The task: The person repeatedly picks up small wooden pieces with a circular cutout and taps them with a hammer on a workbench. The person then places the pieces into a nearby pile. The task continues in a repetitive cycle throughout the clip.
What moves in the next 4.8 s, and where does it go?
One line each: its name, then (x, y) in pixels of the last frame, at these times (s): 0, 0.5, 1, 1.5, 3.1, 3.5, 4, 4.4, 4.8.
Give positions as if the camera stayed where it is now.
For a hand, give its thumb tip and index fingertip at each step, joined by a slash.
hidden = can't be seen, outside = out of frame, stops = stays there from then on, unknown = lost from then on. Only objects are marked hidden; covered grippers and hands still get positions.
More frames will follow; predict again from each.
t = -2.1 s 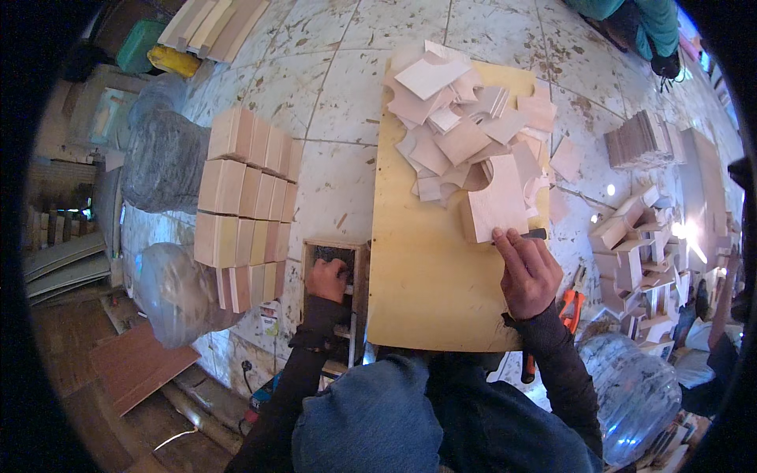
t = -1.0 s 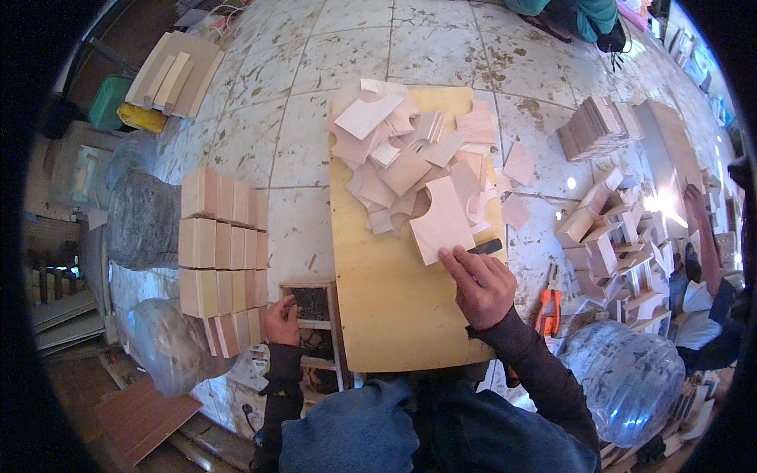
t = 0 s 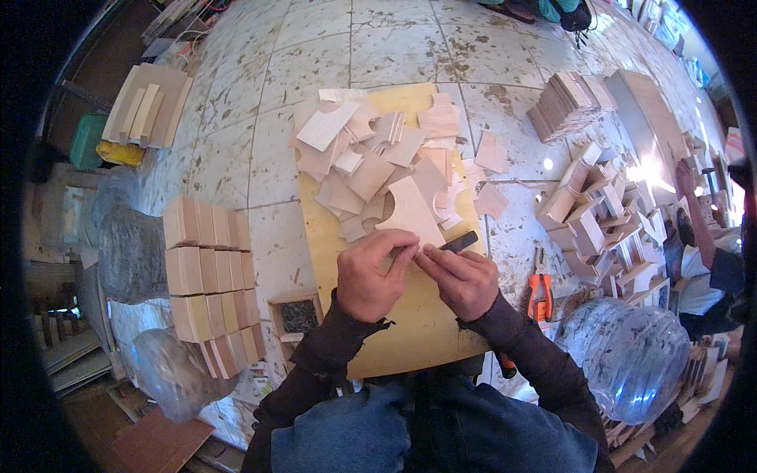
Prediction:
hammer with black and orange handle: (461, 242) (482, 282) (468, 278) (463, 287) (457, 294) (468, 290) (448, 294) (457, 295) (473, 275)
small wooden box with notched side: (412, 213) (412, 213) (407, 211) (406, 213) (408, 219) (409, 223) (411, 224) (410, 217) (399, 245)
left hand: (413, 249)/(411, 240) (414, 256)/(419, 247) (415, 256)/(400, 235) (401, 247)/(388, 230) (405, 263)/(397, 245) (403, 272)/(391, 270) (409, 273)/(395, 275) (408, 272)/(394, 269) (372, 292)/(368, 280)
right hand: (440, 279)/(421, 252) (489, 313)/(509, 313) (497, 328)/(492, 330) (483, 341)/(491, 342) (485, 339)/(489, 340) (491, 330)/(497, 336) (476, 332)/(486, 343) (475, 333)/(484, 333) (484, 314)/(489, 329)

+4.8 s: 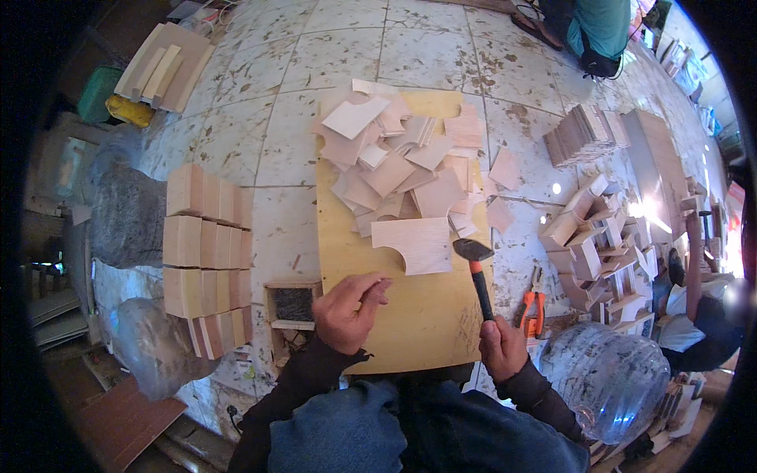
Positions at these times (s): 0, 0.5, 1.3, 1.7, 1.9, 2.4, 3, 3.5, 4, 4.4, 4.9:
hammer with black and orange handle: (480, 284) (463, 292) (478, 278) (447, 280) (535, 322) (490, 305) (488, 271) stops
small wooden box with notched side: (415, 245) (421, 241) (423, 248) (426, 249) (424, 248) (418, 273) (379, 284) (414, 259) (414, 253) (409, 249) (408, 248)
notched plywood panel: (439, 194) (439, 194) (439, 194) (439, 194) (439, 194) (439, 194) (436, 207) (450, 200) (421, 246) (417, 243) (413, 243)
left hand: (382, 288)/(380, 276) (404, 255)/(420, 238) (418, 278)/(414, 212) (418, 277)/(409, 214) (415, 275)/(407, 216) (412, 290)/(410, 252) (379, 306)/(375, 281) (414, 285)/(411, 263) (411, 291)/(403, 263) (408, 283)/(404, 265) (409, 282)/(407, 267)
right hand: (485, 323)/(486, 338) (478, 338)/(480, 345) (493, 341)/(495, 349) (481, 331)/(490, 338) (472, 343)/(481, 335) (484, 334)/(493, 335) (429, 187)/(453, 164) (465, 196)/(462, 182) (441, 291)/(437, 279) (449, 283)/(448, 267) (450, 284)/(446, 269)

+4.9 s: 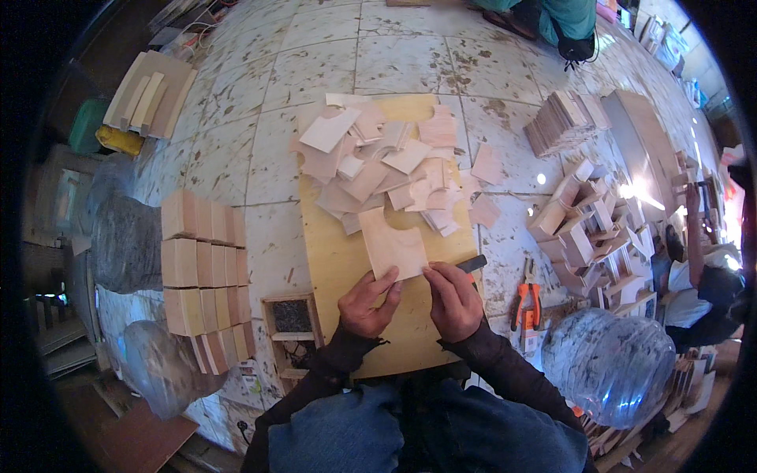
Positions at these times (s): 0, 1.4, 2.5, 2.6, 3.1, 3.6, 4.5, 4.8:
hammer with black and orange handle: (472, 265) (472, 265) (472, 265) (472, 265) (472, 265) (472, 296) (480, 303) (526, 304)
small wooden box with notched side: (393, 252) (388, 251) (389, 251) (385, 252) (386, 239) (389, 236) (394, 242) (393, 241)
left hand: (396, 285)/(393, 270) (297, 317)/(296, 312) (289, 334)/(275, 325) (284, 317)/(273, 306) (409, 263)/(408, 252) (409, 266)/(411, 258) (416, 274)/(414, 253) (412, 274)/(401, 245)
right hand: (436, 283)/(430, 269) (424, 294)/(412, 269) (427, 299)/(412, 269) (423, 299)/(409, 270) (420, 297)/(406, 272) (465, 297)/(477, 284) (493, 346)/(491, 343) (522, 351)/(514, 358)

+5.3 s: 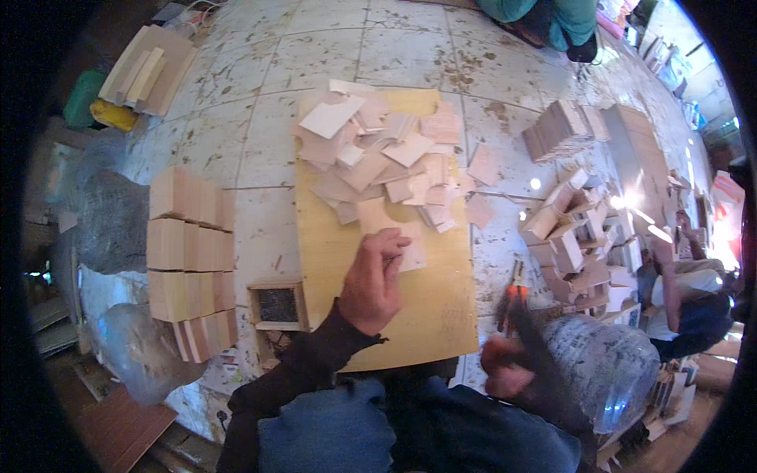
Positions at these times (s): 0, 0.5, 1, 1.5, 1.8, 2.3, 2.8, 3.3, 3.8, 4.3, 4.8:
hammer with black and orange handle: (529, 343) (472, 301) (454, 300) (468, 289) (482, 315) (459, 293) (455, 299) (417, 309) (446, 291) (446, 289) (424, 283)
small wooden box with notched side: (392, 232) (393, 235) (390, 233) (393, 241) (394, 240) (396, 240) (364, 252) (362, 252) (362, 252) (362, 252) (370, 247)
notched plywood panel: (389, 226) (391, 232) (389, 231) (392, 238) (394, 238) (396, 237) (364, 251) (362, 250) (362, 250) (362, 250) (371, 245)
left hand: (394, 258)/(392, 233) (387, 256)/(393, 240) (402, 269)/(402, 256) (397, 270)/(379, 235) (398, 277)/(387, 242) (392, 280)/(382, 242) (326, 260)/(326, 232) (282, 316)/(277, 308) (268, 314)/(263, 308) (332, 263)/(332, 249) (368, 260)/(353, 227)
right hand: (463, 362)/(477, 352) (480, 345)/(481, 343) (474, 346)/(477, 346) (486, 344)/(486, 341) (464, 360)/(477, 361) (467, 332)/(475, 332) (464, 337)/(469, 345) (435, 337)/(441, 348) (460, 328)/(462, 341) (462, 332)/(467, 343) (448, 333)/(456, 335)

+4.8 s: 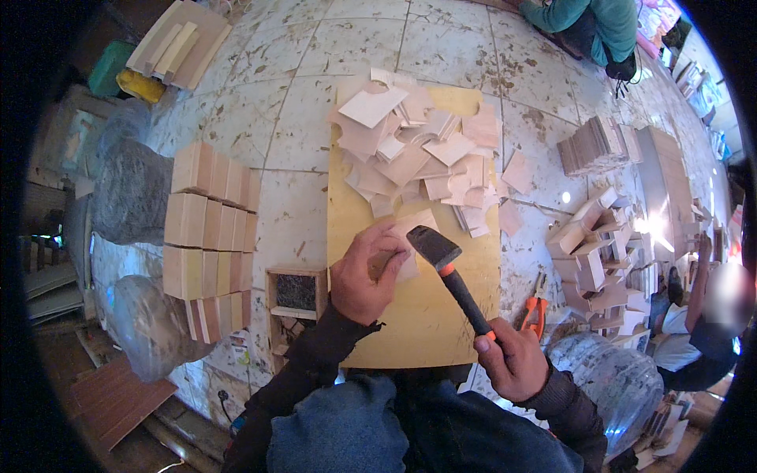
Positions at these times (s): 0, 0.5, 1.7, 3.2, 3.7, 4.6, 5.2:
hammer with black and orange handle: (458, 289) (580, 402) (479, 245) stops
small wooden box with notched side: (405, 245) (406, 243) (455, 302) (626, 285) stops
notched plywood panel: (405, 242) (407, 240) (422, 285) hidden hidden hidden hidden
small open wooden frame: hidden hidden hidden (262, 284) (422, 238) hidden hidden
notched plywood panel: hidden hidden hidden (458, 187) (461, 202) (406, 222) (405, 219)
left hand: (400, 257)/(389, 223) (418, 277)/(392, 205) (411, 334)/(408, 264) (275, 312)/(236, 264) (411, 265)/(404, 212) (405, 263)/(402, 239) (405, 258)/(403, 240)
right hand: (474, 340)/(480, 343) (497, 400)/(497, 382) (487, 296)/(483, 294) (480, 179)/(481, 175) (491, 228)/(498, 220) (441, 262)/(440, 243) (442, 257)/(442, 246)

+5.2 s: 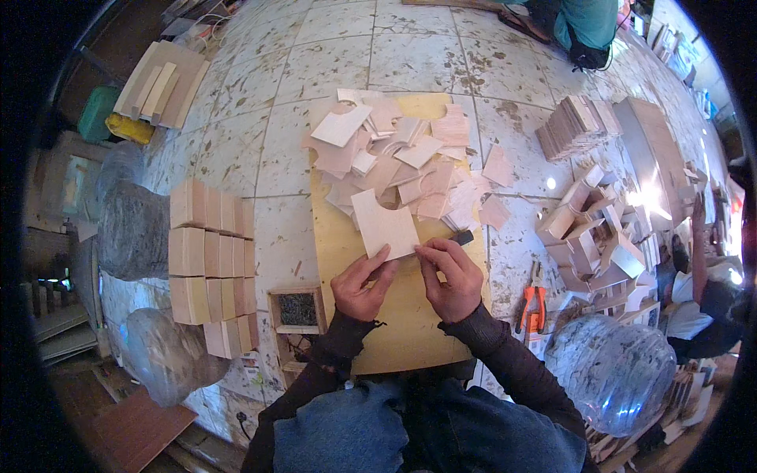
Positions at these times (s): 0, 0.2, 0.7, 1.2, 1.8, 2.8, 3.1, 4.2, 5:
hammer with black and orange handle: (464, 239) (464, 239) (464, 239) (464, 239) (464, 239) (464, 239) (464, 239) (464, 239) (469, 278)
left hand: (391, 264)/(386, 248) (391, 264)/(387, 247) (398, 264)/(398, 247) (315, 281)/(312, 278) (305, 307)/(306, 299) (297, 315)/(294, 308) (290, 312)/(289, 307) (410, 244)/(410, 235) (414, 249)/(406, 231)
right hand: (424, 259)/(422, 248) (426, 260)/(423, 248) (432, 268)/(422, 247) (438, 276)/(412, 246) (437, 273)/(414, 244) (435, 271)/(412, 249) (436, 271)/(413, 249) (443, 265)/(435, 245) (492, 326)/(483, 327)

